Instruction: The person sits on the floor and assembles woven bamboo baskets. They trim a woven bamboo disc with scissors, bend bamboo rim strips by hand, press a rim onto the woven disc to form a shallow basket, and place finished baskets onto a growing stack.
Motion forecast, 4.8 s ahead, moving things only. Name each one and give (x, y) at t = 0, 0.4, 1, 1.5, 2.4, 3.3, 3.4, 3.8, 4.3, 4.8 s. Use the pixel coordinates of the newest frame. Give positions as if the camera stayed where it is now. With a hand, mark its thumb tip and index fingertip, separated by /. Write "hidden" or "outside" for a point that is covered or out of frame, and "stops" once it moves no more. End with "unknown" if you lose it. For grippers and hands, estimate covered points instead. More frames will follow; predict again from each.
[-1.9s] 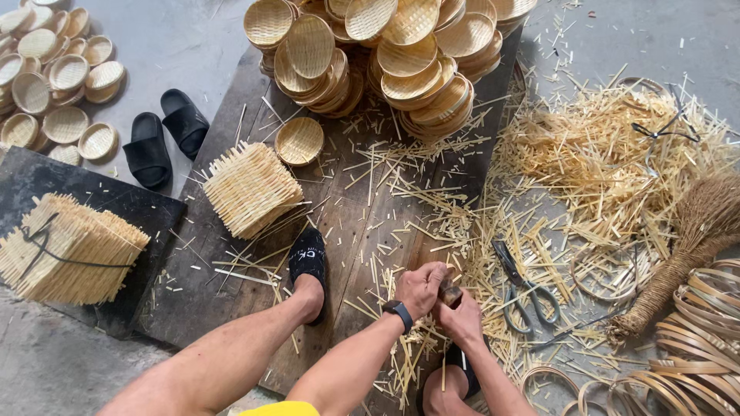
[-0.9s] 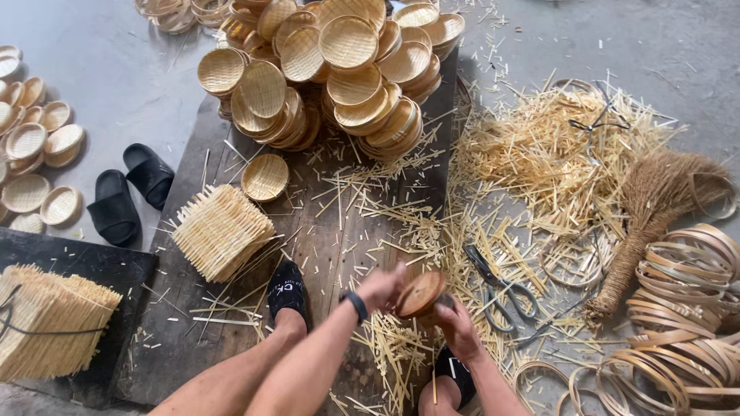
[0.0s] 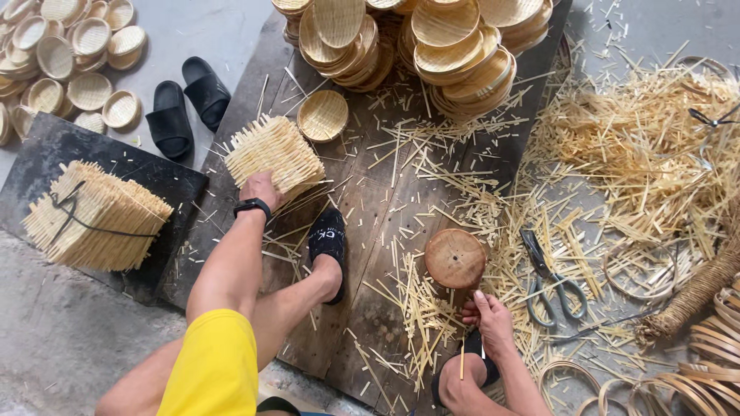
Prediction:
woven bamboo mat: (271, 156) (272, 156) (361, 140) (454, 267) (436, 269) (462, 270) stops
bamboo rim ring: hidden hidden hidden hidden hidden (545, 361) (529, 375) (493, 381) (483, 245) (475, 285)
left hand: (280, 192)/(274, 175) (263, 186)/(264, 181) (344, 163)/(341, 168) (429, 270)/(415, 243) (412, 261)/(393, 236) (528, 299)/(541, 299) (516, 295)/(532, 301) (476, 244)/(470, 305) (423, 197)/(438, 214) (462, 224)/(447, 235)
right hand: (479, 294)/(469, 299) (476, 297)/(468, 297) (489, 291)/(477, 293) (472, 279)/(478, 275) (590, 307)/(609, 289) (565, 349)/(584, 328) (544, 331)/(549, 319) (482, 317)/(492, 315) (572, 253)/(528, 258) (525, 256)/(516, 287)

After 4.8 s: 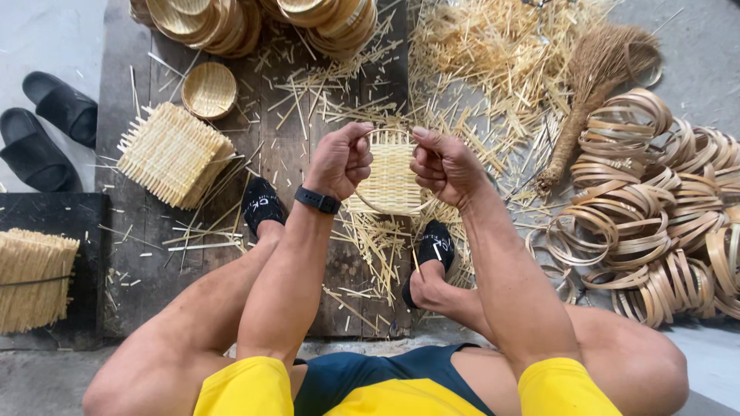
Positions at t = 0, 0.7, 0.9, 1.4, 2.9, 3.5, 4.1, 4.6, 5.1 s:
woven bamboo mat: (390, 176) (390, 176) (390, 176) (390, 176) (391, 177) (390, 184) (389, 186) (396, 188) (407, 177)
bamboo rim ring: (393, 171) (386, 180) (383, 186) (378, 185) (386, 187) (388, 194) (384, 192) (381, 198) (388, 188)
large metal scissors: (461, 175) (461, 175) (461, 175) (461, 175) (461, 175) (461, 175) (461, 175) (452, 188) (439, 210)
left hand: (366, 125)/(357, 138) (356, 173)/(354, 171) (355, 184)/(352, 178) (350, 183)/(344, 178) (393, 162)/(393, 155) (392, 159)/(386, 165) (389, 176)/(388, 155) (372, 225)/(380, 213) (391, 201)/(397, 177)
right hand: (420, 129)/(423, 157) (411, 177)/(415, 173) (408, 183)/(412, 179) (404, 183)/(407, 179) (377, 213)/(374, 230) (412, 176)/(415, 180) (483, 143)/(490, 148) (462, 210)/(475, 191) (440, 233)/(453, 227)

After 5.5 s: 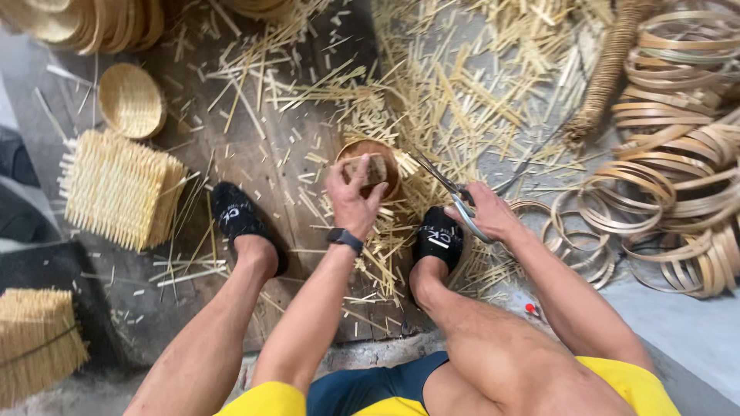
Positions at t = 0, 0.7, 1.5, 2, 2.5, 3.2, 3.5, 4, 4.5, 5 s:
large metal scissors: (453, 193) (450, 179) (441, 158) (440, 156) (436, 155) (427, 151) (421, 150) (418, 152) (417, 155) (470, 136)
left hand: (381, 187)/(366, 154) (389, 182)/(370, 150) (393, 192)/(386, 159) (378, 194)/(391, 170) (383, 187)/(360, 153) (362, 194)/(378, 164) (383, 191)/(385, 169) (372, 199)/(383, 187) (375, 195)/(369, 166) (357, 153)/(343, 146)
right hand: (448, 213)/(466, 192) (461, 194)/(477, 187) (464, 164)/(474, 160) (465, 161)/(474, 158) (451, 170)/(470, 154) (454, 151)/(463, 151) (435, 164)/(454, 146) (430, 167)/(452, 151) (438, 169)/(450, 155) (475, 168)/(499, 139)

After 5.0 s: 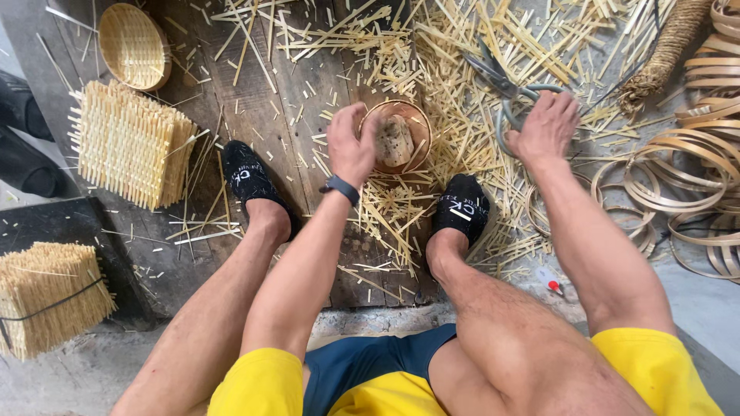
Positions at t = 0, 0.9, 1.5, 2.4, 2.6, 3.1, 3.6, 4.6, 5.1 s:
round wooden mold with handle: (395, 139) (406, 151) (406, 141) (447, 117) (438, 124) (393, 123) (381, 110) (381, 119) hidden
woven bamboo mat: (395, 138) (406, 152) (392, 130) (332, 73) hidden hidden hidden hidden hidden
bamboo rim ring: (395, 138) (406, 152) (395, 131) (332, 73) hidden hidden hidden hidden hidden
woven bamboo mat: hidden hidden hidden (114, 128) (114, 128) (114, 128) (110, 117) (130, 61) (380, 126)
woven bamboo mat: hidden hidden hidden hidden hidden hidden hidden (147, 119) (183, 130)
left hand: (378, 111)/(363, 102) (384, 155)/(390, 154) (378, 151)/(374, 131) (279, 28)/(297, 54) outside (374, 105)/(362, 94) (155, 139)/(147, 127) (191, 110)/(186, 101) (351, 143)/(329, 125)
right hand: (512, 131)/(544, 98) (436, 153)/(438, 157) (427, 144)/(444, 129) (458, 129)/(447, 115) (447, 132)/(438, 120) (414, 123)/(412, 114) (412, 124)/(404, 111) (444, 106)/(429, 107) (422, 132)/(431, 123)

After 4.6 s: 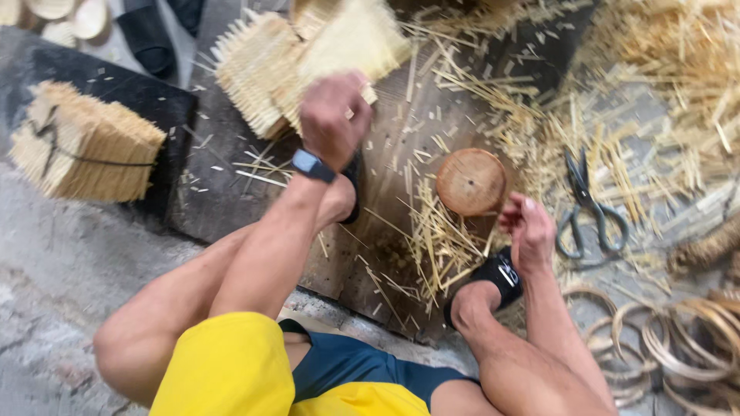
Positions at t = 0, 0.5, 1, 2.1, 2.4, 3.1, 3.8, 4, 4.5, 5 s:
woven bamboo mat: (353, 46) (472, 189) (455, 196) (477, 193) stops
woven bamboo mat: (303, 83) (321, 100) stops
bamboo rim ring: hidden hidden hidden hidden (684, 359) (698, 355) (546, 291) (535, 293) (556, 168) (516, 201)
small bunch of bamboo rings: hidden hidden hidden hidden (628, 298) (619, 263) stops
left hand: (355, 100)/(360, 92) (438, 188)/(428, 165) (425, 190)/(413, 162) (527, 273)/(554, 276) (494, 283)/(518, 283) (545, 297)/(554, 278) (549, 226)/(568, 229) (559, 165)/(521, 228) (478, 115)/(510, 130) (508, 129)/(487, 147)
right hand: (531, 202)/(514, 195) (497, 211)/(508, 207) (549, 250)/(562, 243) (635, 310)/(666, 304) (623, 334)/(679, 327) (727, 376)/(721, 375) (572, 248)/(582, 238) (544, 240)/(554, 233) (679, 162)/(614, 175) (580, 157)/(576, 199)

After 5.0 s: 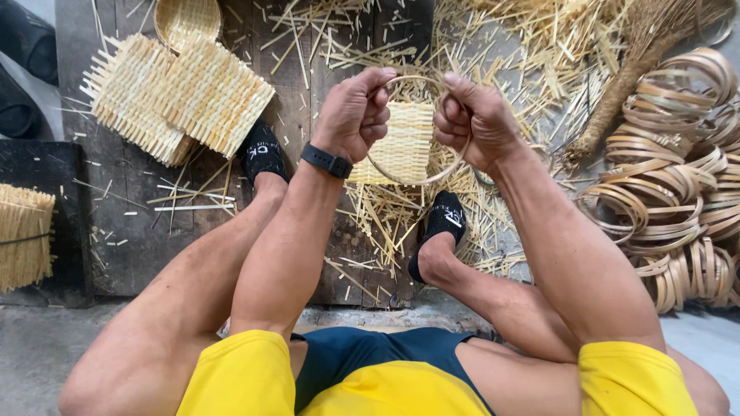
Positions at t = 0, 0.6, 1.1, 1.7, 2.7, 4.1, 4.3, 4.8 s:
round wooden mold with handle: hidden hidden hidden hidden hidden (375, 169) (401, 155) (397, 153)
large metal scissors: (483, 132) (483, 132) (483, 132) (483, 132) (483, 132) (478, 164) (469, 170) (447, 160)
woven bamboo mat: (393, 143) (393, 143) (393, 143) (393, 143) (394, 144) (399, 157) (425, 141) (408, 137)
bamboo rim ring: (416, 129) (387, 150) (385, 144) (395, 132) (393, 156) (375, 169) (402, 154) (397, 151)
left hand: (388, 69)/(376, 89) (350, 138)/(354, 132) (354, 138)/(352, 131) (362, 125)/(357, 119) (402, 120)/(400, 122) (386, 184)/(381, 148) (408, 174)/(412, 144) (401, 176)/(391, 136)
right hand: (450, 74)/(460, 111) (417, 143)/(421, 137) (417, 138)/(420, 133) (423, 127)/(426, 125) (419, 145)/(421, 151) (475, 187)/(486, 175) (455, 195)/(452, 190) (450, 185)/(471, 173)

